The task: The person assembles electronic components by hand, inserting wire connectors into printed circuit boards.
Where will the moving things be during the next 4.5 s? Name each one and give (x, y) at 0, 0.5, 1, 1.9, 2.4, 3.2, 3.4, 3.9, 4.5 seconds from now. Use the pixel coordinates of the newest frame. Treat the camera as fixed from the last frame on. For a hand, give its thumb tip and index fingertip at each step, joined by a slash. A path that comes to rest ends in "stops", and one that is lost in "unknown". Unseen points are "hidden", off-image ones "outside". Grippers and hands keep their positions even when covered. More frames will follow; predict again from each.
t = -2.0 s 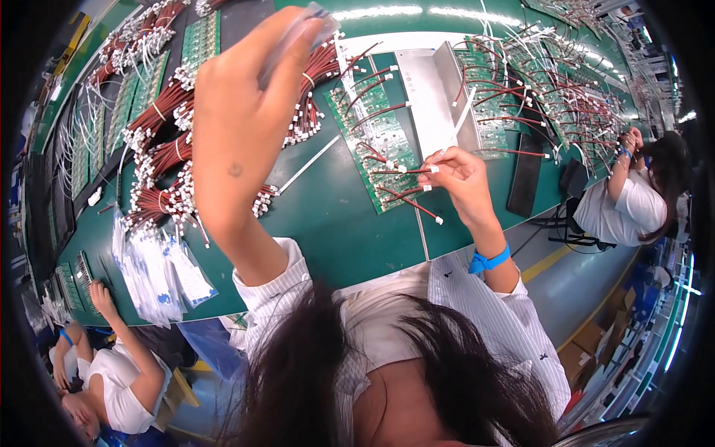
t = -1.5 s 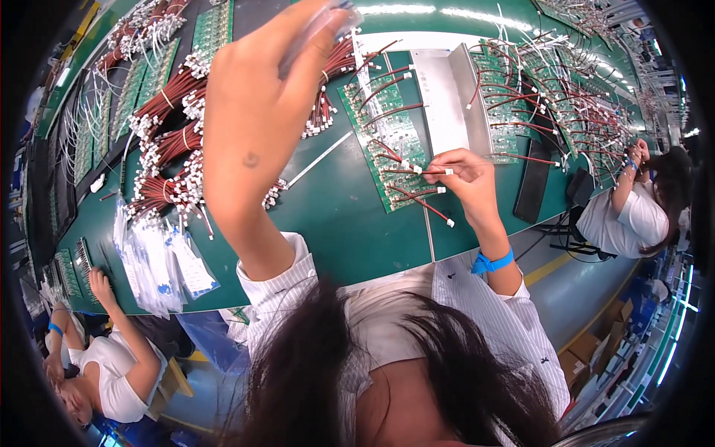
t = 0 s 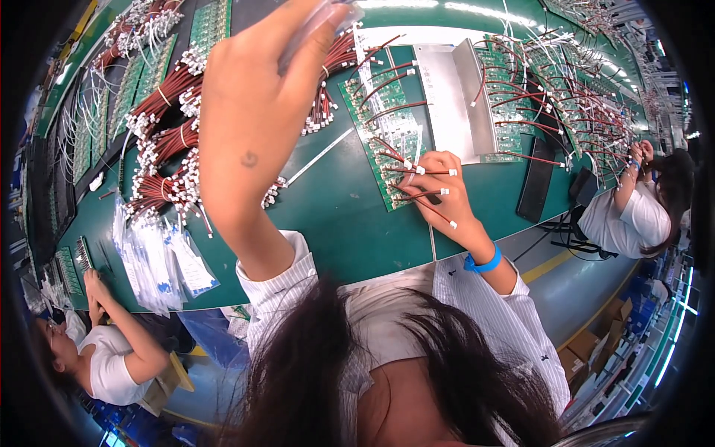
clear plastic bag of white ribbon cables: (317, 28) (322, 30) (326, 29) (373, 56) (422, 115) (431, 141) (431, 139) (436, 137) (437, 140)
white ribbon cable: (419, 145) (408, 154) (408, 159) (401, 148) hidden hidden hidden hidden hidden
left hand: (331, 15)/(327, 8) (338, 16)/(334, 10) (336, 22)/(329, 6) (393, 49)/(397, 36) (439, 120)/(447, 96) (441, 144)/(455, 118) (444, 138)/(454, 116) (457, 144)/(460, 124) (455, 150)/(457, 130)
right hand: (411, 195)/(407, 185) (408, 194)/(403, 187) (410, 192)/(403, 187) (441, 180)/(440, 163) (486, 118)/(501, 100) (477, 133)/(487, 119) (488, 134)/(500, 127) (483, 134)/(503, 126) (477, 135)/(491, 119)

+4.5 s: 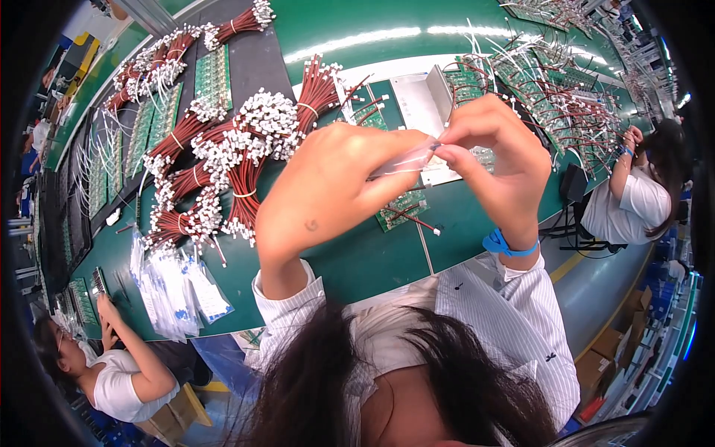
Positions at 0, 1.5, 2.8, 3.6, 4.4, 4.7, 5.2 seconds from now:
clear plastic bag of white ribbon cables: (404, 161) (402, 152) (343, 114) stops
white ribbon cable: hidden (432, 128) (437, 168) (428, 181) (397, 186) stops
left hand: (418, 167)/(422, 150) (410, 154)/(403, 141) (366, 109)/(358, 106) (365, 108)/(359, 109) (365, 105)/(365, 105) stops
right hand: (437, 151)/(444, 135) (453, 130)/(457, 115) (433, 177)/(430, 178) (422, 196)/(417, 189) (408, 219)/(407, 211) (407, 225)/(405, 216) (406, 227)/(405, 219)

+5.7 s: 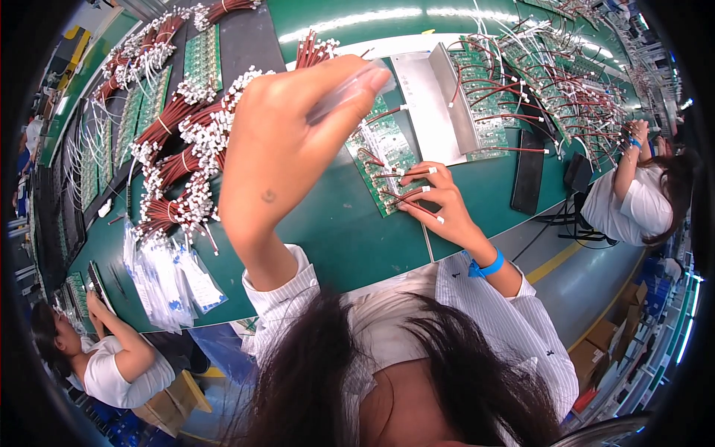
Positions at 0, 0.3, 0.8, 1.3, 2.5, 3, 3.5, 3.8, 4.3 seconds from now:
clear plastic bag of white ribbon cables: (346, 92) (347, 92) (349, 92) hidden (350, 92) (350, 92) (356, 92) (364, 95) (352, 92)

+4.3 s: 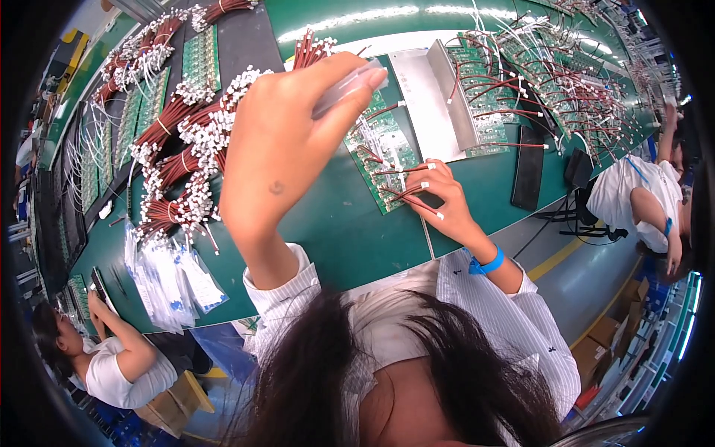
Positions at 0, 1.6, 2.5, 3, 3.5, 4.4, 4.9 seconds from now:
white ribbon cable: (399, 163) (403, 162) (410, 163) (412, 160) (439, 163) (414, 157) (394, 165)
right hand: (408, 200)/(409, 195) (405, 205)/(405, 199) (407, 203)/(410, 197) (407, 203)/(408, 196) (422, 184)/(421, 180) (406, 205)/(408, 198) (392, 215)/(392, 207)

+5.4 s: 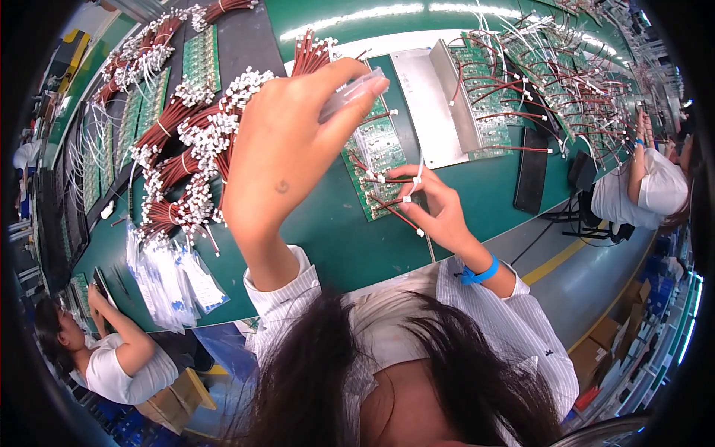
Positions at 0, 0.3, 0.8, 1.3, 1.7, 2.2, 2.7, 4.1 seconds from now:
clear plastic bag of white ribbon cables: (351, 94) (351, 94) (350, 93) (343, 93) (345, 91) (319, 91) (239, 69) (327, 100)
green circuit board panel with wires: (374, 156) (373, 155) (348, 163) (338, 167) (337, 168) (348, 161) (385, 154) (381, 32)
white ribbon cable: (420, 171) (437, 158) (412, 151) (384, 157) (357, 168) (389, 129) (450, 96) (455, 101)
left hand: (374, 89)/(356, 82) (369, 90)/(357, 84) (366, 91)/(353, 82) (359, 89)/(348, 82) (361, 88)/(346, 81) (333, 77)/(331, 76) (286, 58)/(283, 61) (330, 51)/(334, 54)
right hand: (400, 207)/(401, 201) (428, 171)/(425, 172) (396, 188)/(393, 183) (372, 200)/(371, 197) (355, 209)/(354, 207) (376, 186)/(373, 181) (424, 146)/(421, 139) (441, 129)/(443, 120)

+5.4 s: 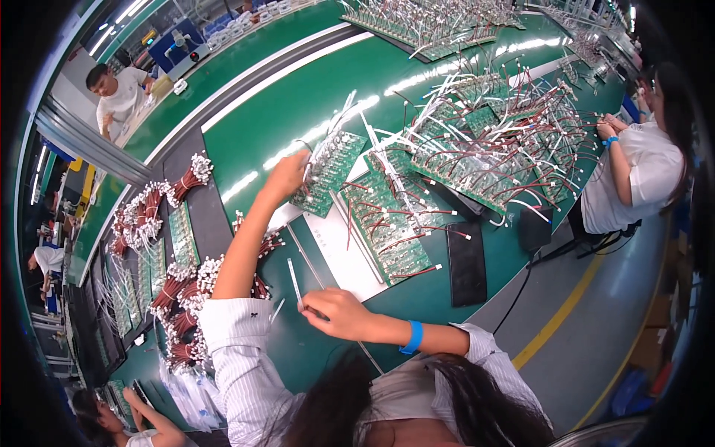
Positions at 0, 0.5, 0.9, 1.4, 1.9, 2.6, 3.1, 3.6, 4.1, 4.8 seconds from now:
clear plastic bag of white ribbon cables: (297, 168) (263, 170) (275, 270) (316, 286) (310, 286) (302, 314) (299, 312) (290, 312) stops
green circuit board panel with wires: (328, 172) (307, 179) stops
white ribbon cable: (294, 279) (300, 282) (324, 247) (314, 230) (291, 250) (295, 278) hidden hidden hidden hidden
left hand: (305, 164)/(304, 161) (271, 141)/(282, 146) (272, 233)/(277, 246) (308, 256)/(317, 267) (303, 260)/(318, 258) (293, 285)/(310, 284) (272, 284)/(291, 283) (256, 286)/(281, 295) (255, 285)/(280, 304) (274, 286)/(285, 289)
right hand: (308, 315)/(307, 310) (310, 307)/(310, 302) (324, 272)/(325, 269) (332, 246)/(333, 243) (320, 268)/(316, 263) (321, 294)/(323, 295) (315, 300)/(314, 299) (308, 303)/(308, 300) stops

